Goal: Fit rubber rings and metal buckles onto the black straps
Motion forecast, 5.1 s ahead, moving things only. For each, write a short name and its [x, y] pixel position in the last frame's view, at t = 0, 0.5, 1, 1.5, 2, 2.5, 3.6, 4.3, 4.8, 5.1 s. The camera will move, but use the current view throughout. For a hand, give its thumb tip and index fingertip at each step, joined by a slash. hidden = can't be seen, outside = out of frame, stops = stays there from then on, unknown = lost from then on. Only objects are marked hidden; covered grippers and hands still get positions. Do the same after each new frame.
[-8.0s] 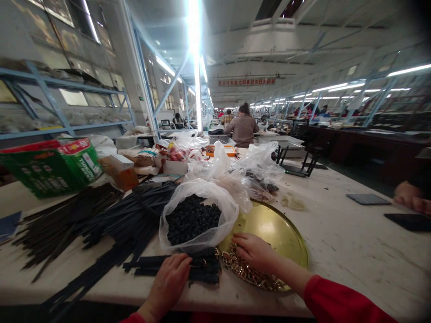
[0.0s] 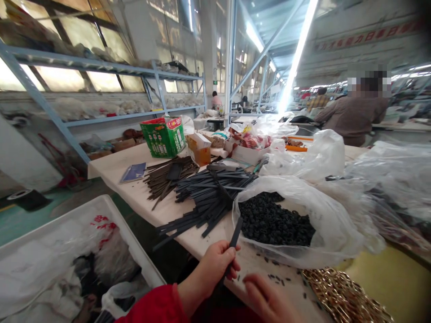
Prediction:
black strap: [234, 240] [240, 246] [258, 259] [271, 265] [284, 285] [288, 292] [286, 295] [291, 294] [283, 286] [287, 309]
gold metal buckle: hidden hidden hidden hidden hidden hidden hidden [326, 285] [291, 302] [293, 303]
black rubber ring: hidden hidden [295, 227] [289, 262] [298, 279] [294, 290] hidden hidden hidden hidden
left hand: [238, 252]/[240, 251] [241, 264]/[246, 258] [253, 267]/[262, 267] [275, 271]/[281, 276] [278, 290]/[283, 304] [284, 299]/[287, 314] [282, 301]/[279, 317] [286, 299]/[287, 318] [283, 296]/[286, 306] [275, 309]/outside

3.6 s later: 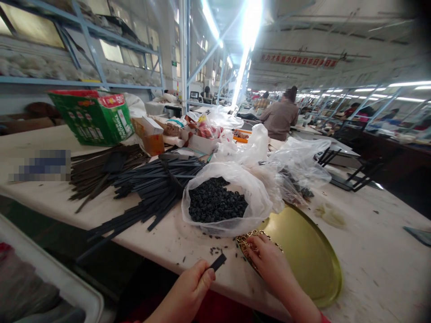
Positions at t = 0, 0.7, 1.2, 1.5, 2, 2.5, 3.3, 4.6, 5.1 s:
black strap: [217, 264] [220, 262] [213, 258] [214, 275] [209, 283] [213, 282] [210, 251] [196, 262] [195, 267]
gold metal buckle: hidden [246, 246] [217, 269] [218, 269] [212, 277] [206, 285] hidden hidden hidden
left hand: [213, 270]/[210, 285] [216, 268]/[215, 283] [211, 266]/[215, 273] [204, 280]/[208, 293] [210, 293]/[215, 292] [211, 289]/[206, 294] [209, 259]/[211, 262] [196, 262]/[197, 272] [194, 273]/[195, 281]
right hand: [248, 248]/[245, 249] [249, 246]/[250, 249] [219, 270]/[219, 259] [225, 271]/[223, 261] [214, 279]/[214, 274] [216, 281]/[213, 288] [223, 217]/[221, 223] [208, 255]/[209, 256] [207, 262]/[207, 264]

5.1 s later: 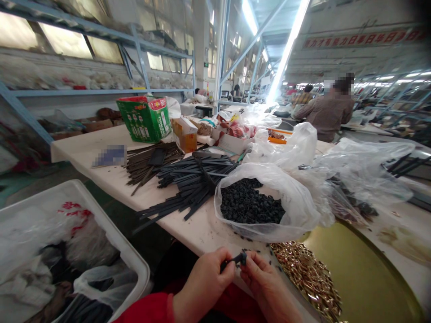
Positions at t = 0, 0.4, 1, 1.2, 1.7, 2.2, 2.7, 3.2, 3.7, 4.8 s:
black strap: [233, 260] [235, 272] [236, 280] [237, 277] [243, 283] [233, 289] [242, 292] [243, 306] [246, 306] [221, 242]
gold metal buckle: hidden hidden hidden hidden [238, 278] hidden hidden hidden hidden [260, 255]
black rubber ring: [243, 258] [244, 271] [242, 281] [242, 277] [246, 283] hidden hidden hidden hidden hidden
left hand: [232, 265]/[232, 273] [236, 277]/[236, 284] [236, 284]/[237, 294] [238, 285]/[241, 292] [236, 283]/[234, 272] [237, 291]/[236, 287] [241, 300]/[242, 293] [241, 319]/[248, 308] [244, 309]/outside [184, 206]/[184, 206]
right hand: [246, 258]/[244, 260] [248, 266]/[243, 264] [244, 279]/[240, 277] [245, 277]/[242, 273] [254, 277]/[241, 274] [245, 290]/[248, 299] [246, 288]/[245, 296] [247, 302]/[240, 301] [250, 305]/[240, 294] [263, 247]/[263, 237]

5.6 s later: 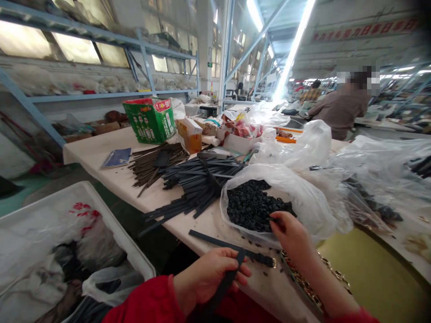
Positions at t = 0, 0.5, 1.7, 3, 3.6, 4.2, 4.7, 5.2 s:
black strap: [228, 280] [245, 259] [268, 290] [249, 268] [247, 282] [249, 283] [254, 294] [256, 296]
gold metal buckle: hidden hidden hidden [256, 274] [259, 276] [242, 288] [246, 298] [246, 296]
black rubber ring: [273, 219] [253, 253] hidden hidden hidden hidden hidden hidden
left hand: [243, 269]/[247, 263] [250, 256]/[246, 263] [255, 307]/[262, 284] [253, 279]/[252, 281] [242, 288]/[242, 302] [249, 294]/[241, 300] [252, 307]/[246, 310] [249, 308]/[244, 310]
right hand: [270, 222]/[269, 219] [258, 253]/[255, 246] [260, 297]/[254, 289] [254, 278]/[252, 284] [263, 278]/[261, 271] [249, 284]/[244, 287] [258, 294]/[253, 303] [250, 297]/[250, 303]

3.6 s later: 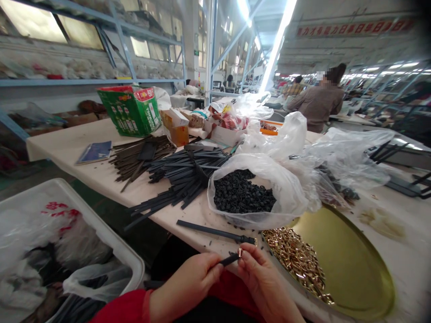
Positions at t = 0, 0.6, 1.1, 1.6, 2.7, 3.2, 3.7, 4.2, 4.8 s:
black strap: [229, 260] [231, 260] [235, 269] [237, 270] [230, 231] [225, 236] [225, 243] [223, 250] [225, 259]
gold metal buckle: [240, 254] [225, 265] [228, 273] [229, 272] hidden hidden hidden hidden hidden
black rubber ring: hidden hidden hidden hidden [261, 199] [234, 241] [234, 249] [232, 247] [233, 256]
left hand: [224, 265]/[225, 278] [230, 270]/[224, 276] [232, 280]/[228, 284] [230, 281]/[226, 284] [231, 234]/[230, 240] [229, 239]/[231, 243] [229, 248]/[230, 246] [227, 255]/[230, 254] [225, 267]/[229, 265]
right hand: [243, 255]/[242, 249] [231, 261]/[227, 265] [238, 268]/[234, 277] [231, 272]/[232, 278] [262, 198]/[260, 197] [234, 242]/[236, 237] [234, 248]/[236, 238] [229, 252]/[227, 245] [230, 261]/[227, 255]

